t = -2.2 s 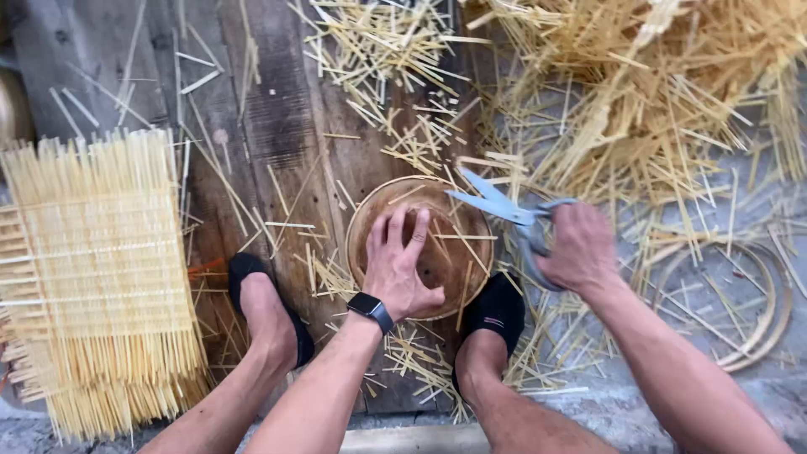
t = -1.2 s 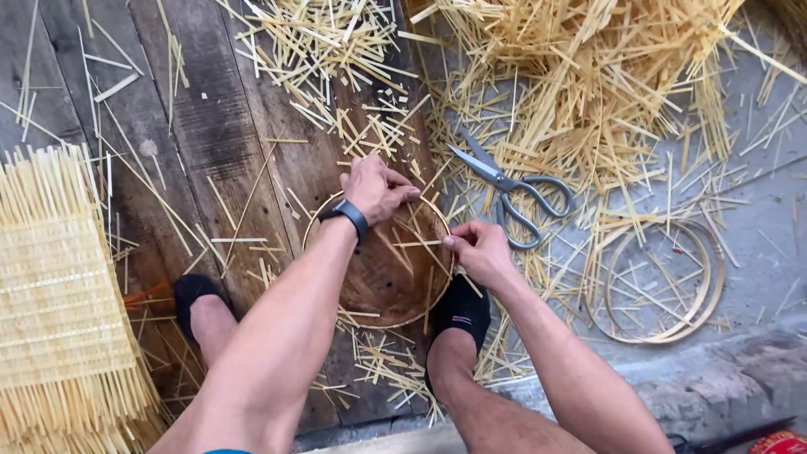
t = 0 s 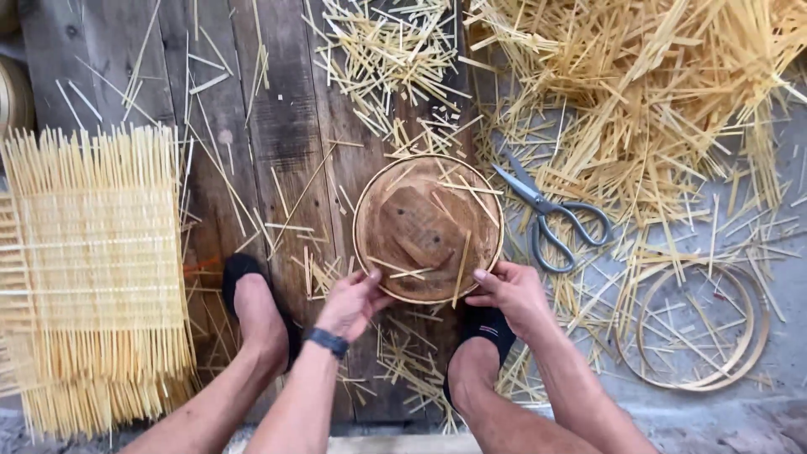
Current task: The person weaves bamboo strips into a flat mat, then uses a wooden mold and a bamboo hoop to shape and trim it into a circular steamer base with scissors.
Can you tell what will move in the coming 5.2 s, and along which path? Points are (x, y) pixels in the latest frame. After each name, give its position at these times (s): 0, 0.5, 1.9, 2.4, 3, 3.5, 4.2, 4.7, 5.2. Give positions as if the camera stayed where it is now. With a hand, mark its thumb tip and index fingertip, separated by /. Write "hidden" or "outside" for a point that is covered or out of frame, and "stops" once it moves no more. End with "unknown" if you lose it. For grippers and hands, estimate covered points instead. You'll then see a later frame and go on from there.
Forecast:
round wooden mold: (427, 230) (419, 219) (521, 301) (412, 228) (404, 203) hidden hidden hidden hidden
round woven bamboo steamer base: (427, 231) (418, 220) outside hidden hidden hidden hidden hidden hidden
woven bamboo mat: (101, 259) (101, 259) (101, 259) (101, 259) outside (401, 204) (409, 207) (408, 204) (428, 192)
thin bamboo hoop: (697, 325) (697, 325) (697, 325) (697, 325) (697, 325) (697, 325) (697, 325) (697, 325) (783, 331)
left hand: (374, 262)/(381, 251) (372, 264)/(366, 253) (364, 147)/(358, 133) (315, 224)/(299, 210) (80, 260)/(36, 232) (408, 294)/(406, 256) (381, 247)/(338, 213) (402, 262)/(396, 204) (440, 286)/(451, 221)
right hand: (475, 264)/(469, 262) (459, 261)/(510, 209) (539, 335)/(563, 260) (481, 251)/(468, 243) (498, 241)/(482, 236) (506, 236)/(502, 227) (453, 238)/(483, 201) (460, 241)/(482, 202) (698, 333)/(716, 334)

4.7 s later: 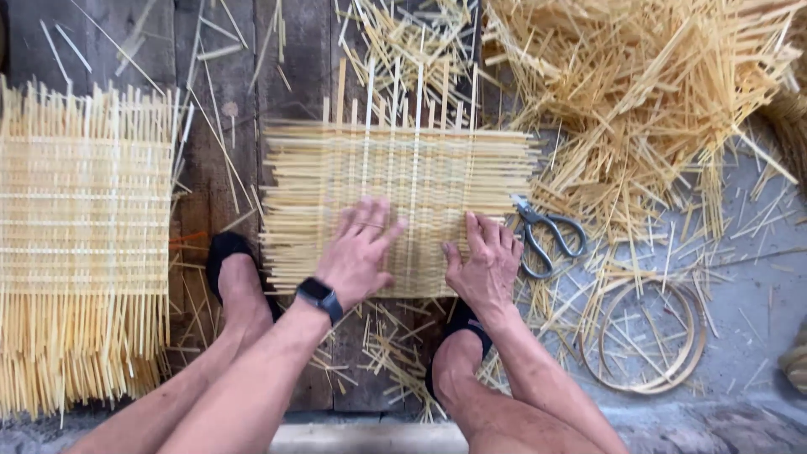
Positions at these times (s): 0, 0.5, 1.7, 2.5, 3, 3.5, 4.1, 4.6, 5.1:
woven bamboo mat: (397, 208) (423, 201) (419, 208) stops
thin bamboo hoop: (646, 337) (694, 357) outside (478, 394) (446, 258) (413, 246) (408, 192) (414, 212) (419, 216)
left hand: (385, 262)/(388, 205) (420, 289)/(439, 228) (414, 256)/(437, 290) (370, 229)/(415, 236) (314, 218)/(330, 237) (308, 182)/(319, 206) (339, 185)/(331, 180) (346, 190)/(337, 186) (345, 197)/(337, 190)
right hand: (446, 248)/(470, 213) (629, 357)/(643, 359) (409, 345)/(400, 306) (560, 241)/(589, 204) (643, 219)/(582, 198) (539, 207)/(517, 201) (489, 188)/(495, 162) (493, 201)/(505, 193) (500, 207)/(507, 199)

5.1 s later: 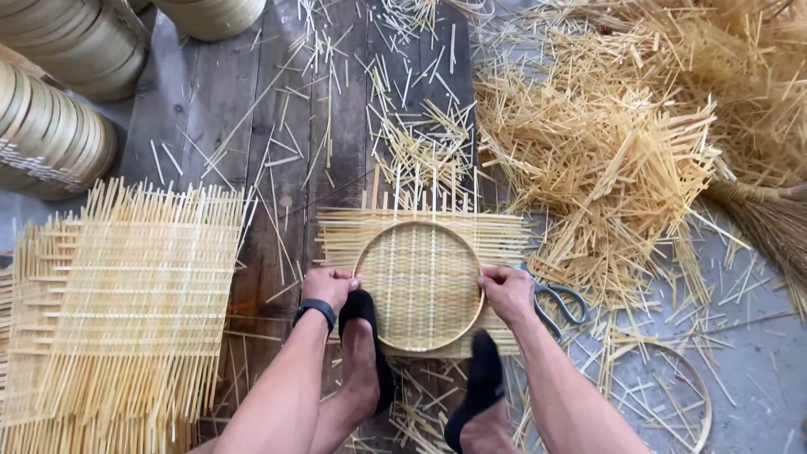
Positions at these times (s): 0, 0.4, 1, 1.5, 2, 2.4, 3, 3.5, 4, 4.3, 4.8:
metal scissors: (549, 298) (549, 298) (549, 298) (549, 298) (549, 298) (549, 298) (549, 298) (549, 298) (508, 299) (515, 337) (507, 332)
round wooden mold: hidden hidden hidden hidden hidden hidden hidden (440, 191) (428, 264) (414, 260) (407, 268)
woven bamboo mat: (420, 282) (420, 282) (395, 251) (396, 264) (398, 266) (386, 269) (388, 272) (433, 186) (432, 259) (417, 250) (408, 261)
thin bamboo hoop: (419, 286) (414, 296) (396, 263) (396, 273) (398, 273) (386, 278) (389, 277) hidden hidden hidden hidden
left hand: (356, 285)/(349, 281) (356, 279)/(349, 276) (385, 213)/(392, 216) (392, 207)/(387, 222) (403, 205)/(391, 222) (378, 208)/(371, 206) (346, 225)/(348, 248) (427, 239)/(421, 229) (426, 299)/(427, 227) (433, 283)/(410, 238) (426, 277)/(396, 240)
right hand: (480, 278)/(485, 273) (481, 283)/(489, 275) (367, 305)/(366, 274) (407, 211)/(409, 215) (438, 208)/(442, 233) (382, 194)/(379, 197) (376, 200)/(385, 192) (559, 308)/(566, 305) (513, 324)/(526, 308) (506, 343)/(526, 355) (497, 344)/(515, 340)

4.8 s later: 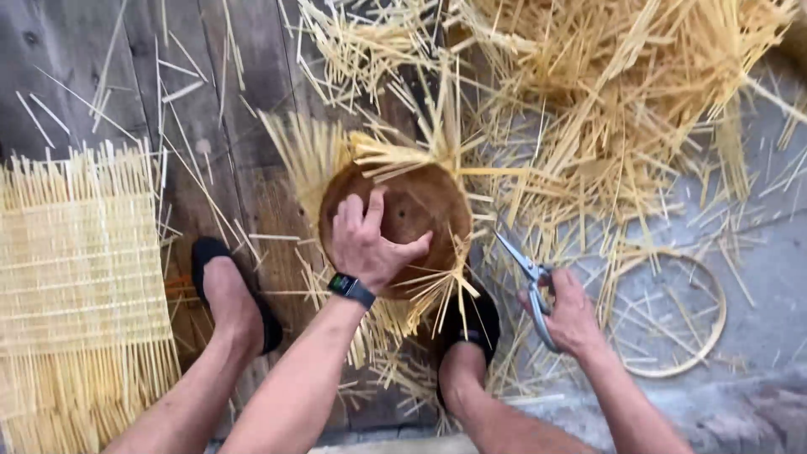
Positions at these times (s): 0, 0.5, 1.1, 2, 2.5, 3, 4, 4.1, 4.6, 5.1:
metal scissors: (535, 277) (492, 229) (479, 200) (473, 194) (480, 196) (464, 203) (478, 205) (479, 202) (481, 203) (475, 206)
round wooden mold: (397, 227) (395, 232) (396, 235) (399, 234) (390, 237) (380, 243) (394, 241) (395, 247) (386, 245) (390, 241)
woven bamboo mat: (393, 227) (392, 232) (396, 235) (394, 233) (387, 237) (380, 241) (394, 241) (395, 247) (386, 245) (390, 241)
left hand: (424, 235)/(378, 190) (424, 246)/(380, 191) (416, 263)/(404, 194) (432, 267)/(421, 220) (395, 286)/(414, 249) (394, 302)/(425, 234) (387, 279)/(414, 213) (387, 280)/(417, 217) (421, 257)/(377, 199) (420, 269)/(391, 203)
right hand: (520, 296)/(545, 283) (502, 243)/(524, 239) (487, 216)/(520, 204) (505, 212)/(515, 193) (508, 207)/(518, 197) (492, 207)/(505, 204) (506, 216)/(516, 204) (489, 211)/(511, 191) (483, 218)/(517, 194) (468, 209)/(502, 189)

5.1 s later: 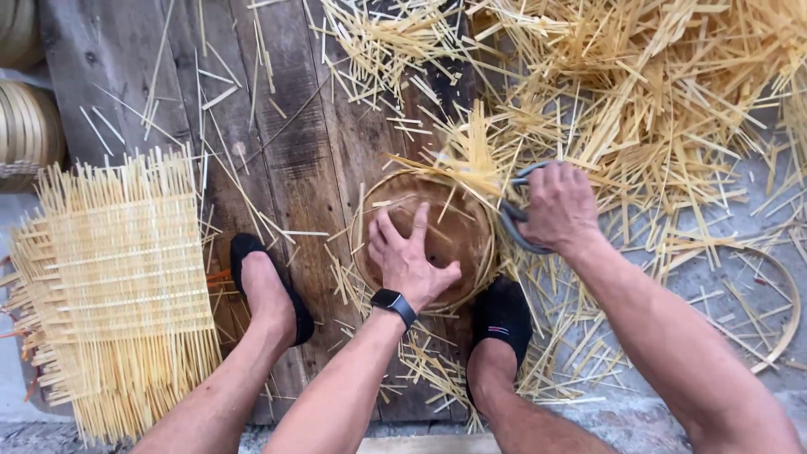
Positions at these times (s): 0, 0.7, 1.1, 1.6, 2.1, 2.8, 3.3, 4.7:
metal scissors: (511, 202) (505, 192) (526, 192) (609, 311) (617, 138) (592, 185) stops
round wooden mold: (424, 240) (414, 238) (414, 245) (413, 250) (418, 247) (444, 254) (443, 250) (436, 226)
woven bamboo mat: (424, 240) (414, 238) (414, 245) (414, 248) (418, 247) (444, 252) (442, 250) (435, 228)
left hand: (455, 268)/(424, 202) (445, 273)/(420, 197) (430, 285)/(437, 212) (432, 290)/(435, 216) (390, 195)/(377, 181) (462, 184)/(457, 183) (386, 225)/(381, 219) (407, 280)/(393, 257)
right hand: (505, 205)/(541, 184) (538, 209)/(542, 188) (547, 210)/(558, 213) (616, 337)/(635, 320) (592, 168)/(634, 173) (506, 228)/(512, 229) (508, 251)/(512, 245) (507, 249)/(517, 238)

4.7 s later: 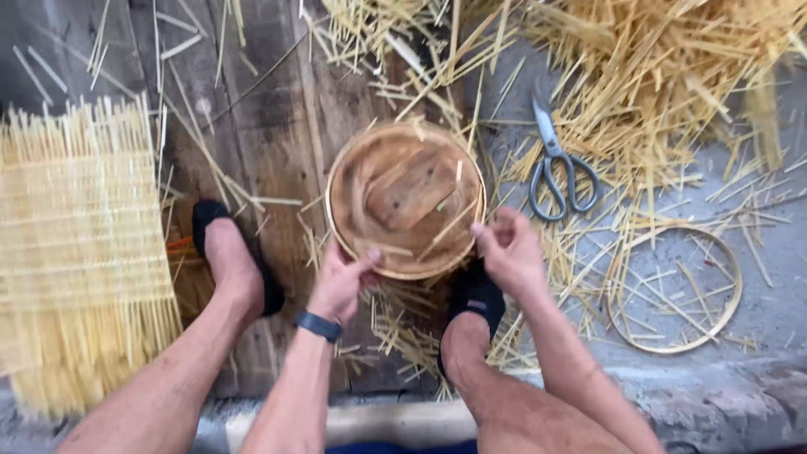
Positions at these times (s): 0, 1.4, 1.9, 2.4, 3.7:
round wooden mold: (405, 199) (525, 257) (427, 231) (389, 211) hidden
woven bamboo mat: (405, 199) (141, 92) hidden hidden hidden
woven bamboo mat: (82, 237) (82, 237) (82, 237) (76, 252) (376, 195)
left hand: (372, 252)/(358, 229) (307, 153)/(312, 141) (354, 210)/(364, 203) (189, 260)/(120, 242) (366, 227)/(315, 193)
right hand: (473, 225)/(483, 216) (581, 268)/(549, 264) (509, 223)/(463, 213) (448, 248)/(428, 249) (445, 224)/(466, 191)

